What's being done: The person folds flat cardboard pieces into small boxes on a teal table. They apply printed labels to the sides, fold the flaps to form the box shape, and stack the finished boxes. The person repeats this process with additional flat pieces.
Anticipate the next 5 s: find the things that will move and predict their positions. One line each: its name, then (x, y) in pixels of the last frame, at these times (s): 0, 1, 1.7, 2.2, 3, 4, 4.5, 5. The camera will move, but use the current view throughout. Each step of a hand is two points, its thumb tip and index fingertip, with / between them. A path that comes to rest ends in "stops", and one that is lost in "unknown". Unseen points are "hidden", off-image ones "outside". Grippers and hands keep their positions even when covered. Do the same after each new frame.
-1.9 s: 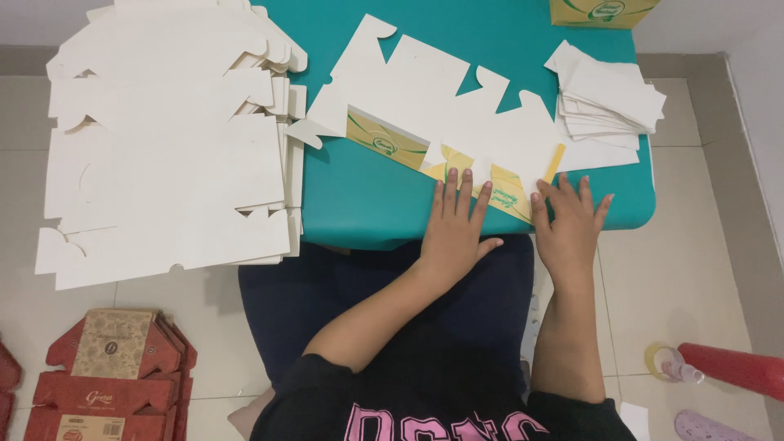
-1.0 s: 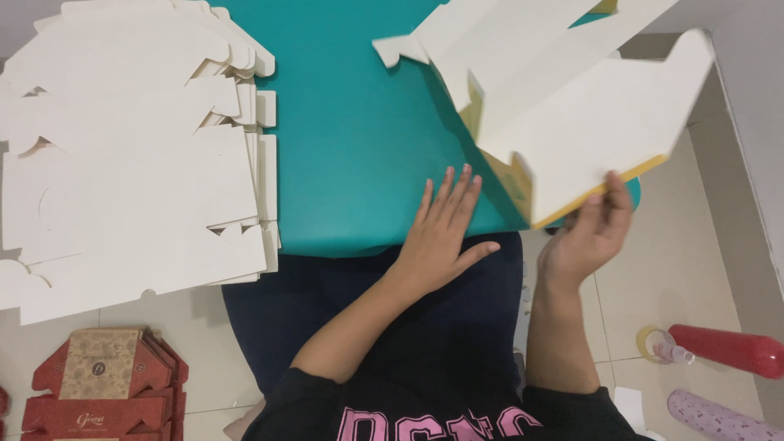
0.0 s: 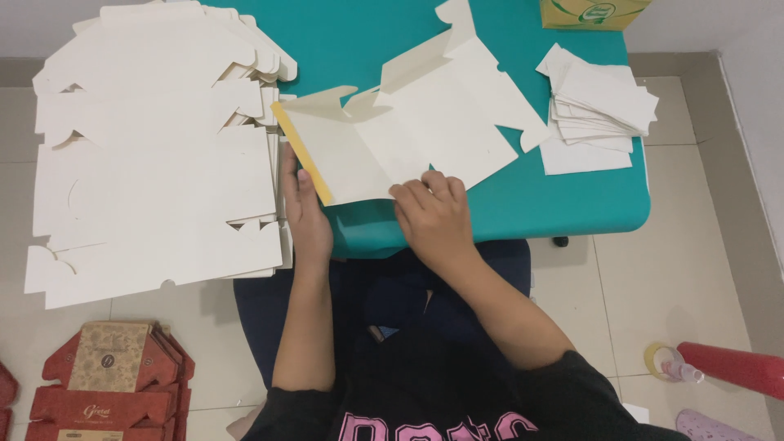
yellow and white cardboard box: (410, 123) (428, 126) (429, 126) (427, 127) (428, 126) stops
left hand: (299, 169)/(286, 145) (364, 193)/(330, 163) (373, 192)/(350, 165) (373, 192)/(349, 167) (376, 202)/(387, 168) (391, 196)/(390, 173) (384, 200)/(394, 168) (398, 192)/(394, 166)
right hand: (396, 196)/(392, 190) (359, 156)/(357, 151) (383, 183)/(373, 165) (375, 189)/(366, 166) (435, 187)/(434, 184) (413, 158)/(428, 141) (401, 170)/(409, 167) (400, 183)/(403, 168)

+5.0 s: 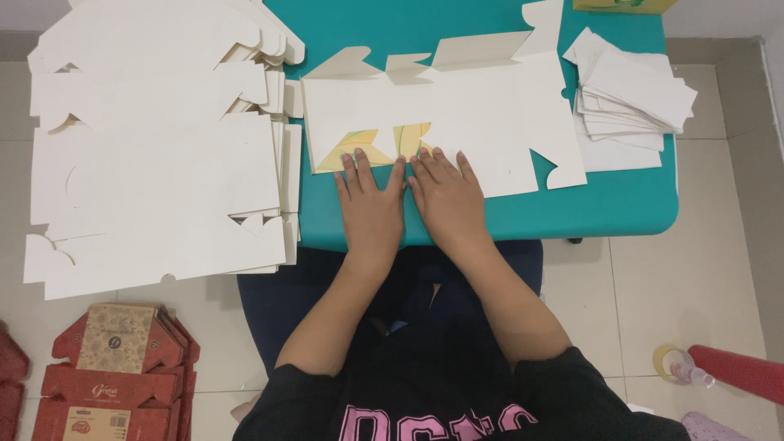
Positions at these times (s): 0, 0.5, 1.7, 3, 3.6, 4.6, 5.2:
left hand: (405, 185)/(402, 158) (404, 184)/(400, 159) (404, 185)/(397, 159) (422, 194)/(428, 162) (436, 192)/(444, 158) stops
right hand: (408, 177)/(412, 161) (414, 176)/(416, 161) (405, 182)/(402, 159) (520, 205)/(523, 173) (510, 157)/(520, 145) (499, 163)/(501, 162) (464, 169)/(464, 163)

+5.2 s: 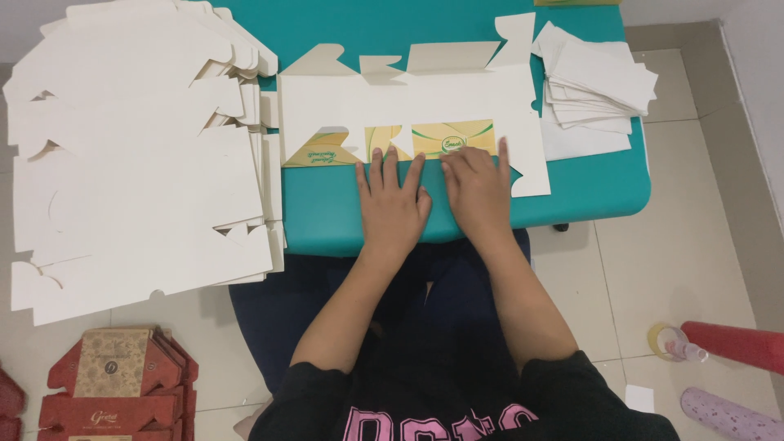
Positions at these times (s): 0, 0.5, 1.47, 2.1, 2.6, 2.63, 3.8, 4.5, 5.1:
yellow and white cardboard box: (412, 108) (412, 107) (411, 107) (411, 108) (413, 106) (413, 107) (395, 30) (398, 27) (393, 24)
left hand: (421, 187)/(421, 154) (420, 187)/(420, 153) (421, 188)/(420, 155) (420, 188)/(421, 154) (424, 188)/(419, 154) (424, 189)/(418, 154) (436, 57)/(425, 33) (432, 54)/(436, 52) (432, 56)/(443, 36)
right hand: (442, 163)/(442, 157) (543, 175)/(535, 155) (553, 168)/(549, 148) (529, 154)/(541, 153) (539, 143)/(549, 137) (543, 145)/(549, 137) (486, 45)/(488, 26) (489, 44)/(486, 41) (460, 52)/(461, 48)

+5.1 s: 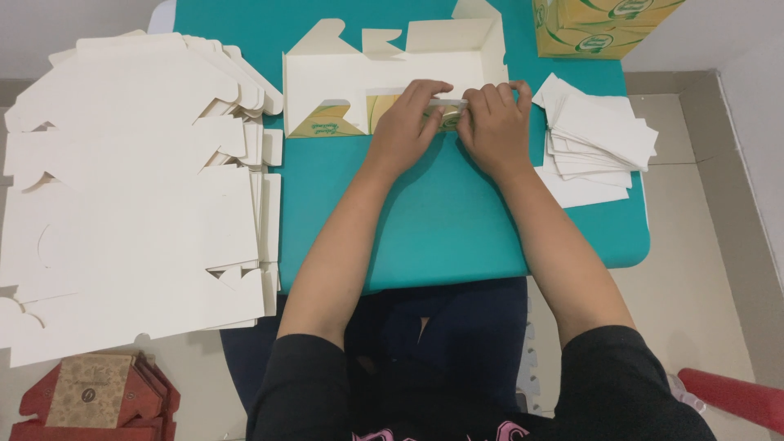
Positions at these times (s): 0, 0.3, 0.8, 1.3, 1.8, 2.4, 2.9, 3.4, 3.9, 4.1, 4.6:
yellow and white cardboard box: (402, 76) (399, 75) (401, 74) (402, 73) (411, 65) (433, 62) (448, 73) (439, 82) (441, 72) (449, 68) (448, 69)
left hand: (440, 109)/(451, 91) (382, 101)/(371, 90) (385, 114)/(380, 115) (392, 111)/(385, 112) (422, 104)/(416, 104) (444, 110)/(449, 93) (431, 100)/(431, 106) (443, 96)/(416, 60) (427, 118)/(423, 121) (411, 109)/(411, 108) (404, 106)/(407, 102)
right hand: (467, 105)/(468, 101) (469, 99)/(456, 72) (475, 99)/(459, 83) (473, 102)/(465, 98) (471, 104)/(469, 108) (470, 105)/(467, 104) (510, 89)/(522, 52) (504, 91)/(498, 75) (467, 112)/(463, 79) (473, 107)/(476, 101) (499, 107)/(496, 106)

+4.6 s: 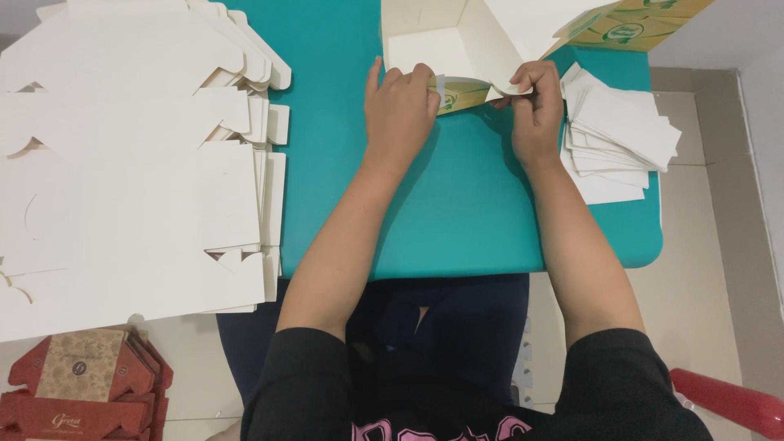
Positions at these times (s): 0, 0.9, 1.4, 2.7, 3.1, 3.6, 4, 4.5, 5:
yellow and white cardboard box: (472, 51) (475, 52) (473, 52) (472, 53) (475, 50) (460, 93) (460, 100) (450, 92) (438, 86)
left hand: (420, 89)/(424, 84) (438, 99)/(449, 91) (439, 102)/(443, 92) (439, 90)/(448, 86) (458, 101)/(452, 99) (382, 54)/(386, 25) (426, 86)/(430, 70) (405, 61)/(415, 58) (393, 66)/(397, 65)
right hand: (523, 96)/(520, 95) (487, 93)/(488, 85) (485, 101)/(465, 80) (486, 102)/(464, 85) (488, 103)/(468, 89) (508, 112)/(506, 119) (517, 103)/(516, 93) (598, 121)/(625, 79) (604, 148)/(609, 123)

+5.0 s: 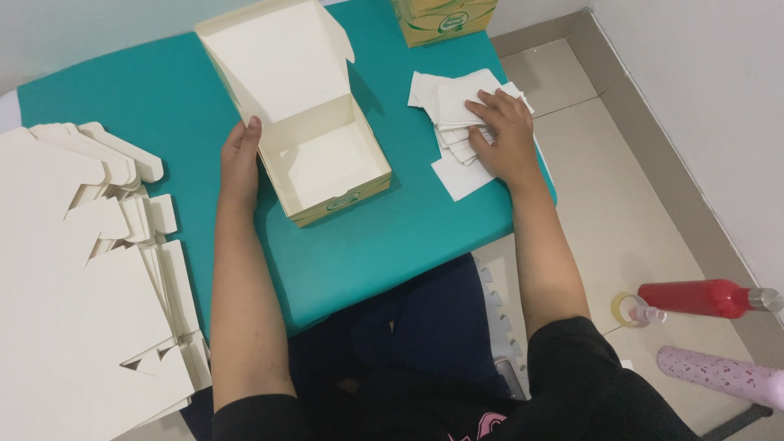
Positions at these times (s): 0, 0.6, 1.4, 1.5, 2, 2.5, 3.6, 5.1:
white paper napkin: (478, 99) (475, 102) (485, 104) (482, 104) (416, 94) (297, 183) (261, 180) (261, 180)
left hand: (253, 124)/(261, 120) (253, 115)/(269, 116) (254, 112)/(272, 112) (254, 112)/(270, 112) (241, 119)/(266, 108) (235, 117)/(263, 109) (242, 118)/(247, 93) (260, 122)/(236, 86)
right hand: (471, 128)/(466, 105) (473, 119)/(468, 108) (513, 110)/(529, 95) (519, 104)/(526, 97) (463, 90)/(477, 90) (285, 185)/(294, 159) (351, 92)/(341, 64) (350, 93)/(341, 56)

